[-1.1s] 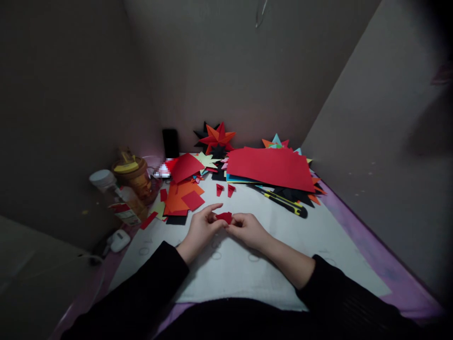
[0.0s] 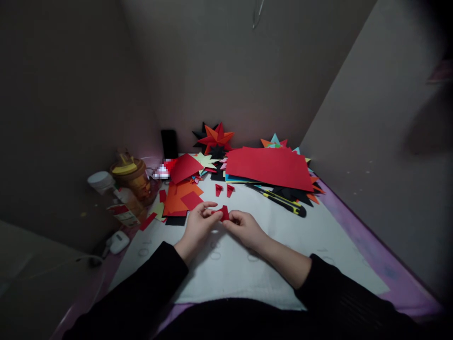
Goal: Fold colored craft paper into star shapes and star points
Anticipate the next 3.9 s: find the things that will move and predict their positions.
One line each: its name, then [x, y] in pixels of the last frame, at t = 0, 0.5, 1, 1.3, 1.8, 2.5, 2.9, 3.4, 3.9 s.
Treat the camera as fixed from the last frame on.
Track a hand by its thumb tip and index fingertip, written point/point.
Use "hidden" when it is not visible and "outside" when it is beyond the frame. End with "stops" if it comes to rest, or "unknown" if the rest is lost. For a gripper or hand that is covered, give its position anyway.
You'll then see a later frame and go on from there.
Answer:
small folded red paper piece: [224, 213] [225, 214] [228, 223] [225, 216] [227, 215] [228, 208] [228, 212] [226, 219] [226, 216]
left hand: [222, 213]/[217, 206] [220, 211]/[216, 200] [228, 221]/[225, 219] [224, 217]/[220, 215] [223, 217]/[224, 213] [226, 217]/[221, 219] [228, 218]/[222, 213] [225, 218]/[220, 227] [225, 215]/[221, 221]
right hand: [224, 223]/[233, 228] [225, 223]/[232, 228] [232, 214]/[233, 214] [234, 221]/[226, 221] [231, 220]/[227, 219] [230, 214]/[236, 213] [232, 214]/[238, 209] [229, 218]/[234, 212] [229, 214]/[231, 220]

